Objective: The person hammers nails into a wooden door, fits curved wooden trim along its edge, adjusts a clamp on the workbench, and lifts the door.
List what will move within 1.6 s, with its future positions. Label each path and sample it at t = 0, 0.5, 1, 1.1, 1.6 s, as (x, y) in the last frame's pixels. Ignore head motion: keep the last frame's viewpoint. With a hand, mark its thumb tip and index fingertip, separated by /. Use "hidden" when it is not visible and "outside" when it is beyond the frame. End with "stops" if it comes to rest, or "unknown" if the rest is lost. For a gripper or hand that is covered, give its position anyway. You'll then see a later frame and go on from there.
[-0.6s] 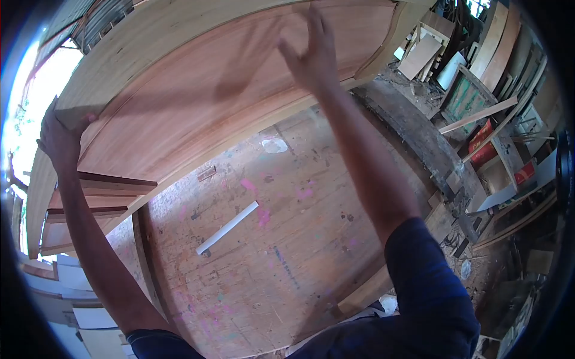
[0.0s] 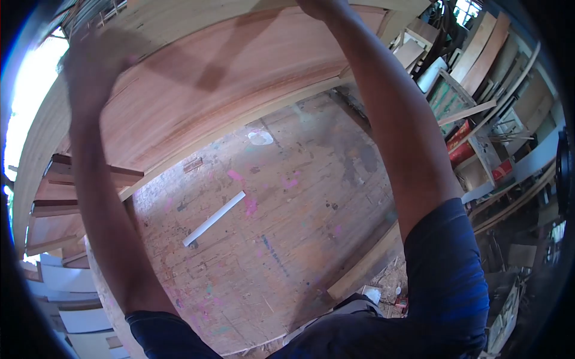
large wooden panel door: (199, 85) (249, 61) (299, 41) (298, 45) (335, 37)
left hand: (124, 57)/(110, 19) outside outside outside (250, 15)/outside
right hand: outside outside (381, 31)/(388, 25) (400, 34)/(400, 32) (417, 31)/(410, 24)

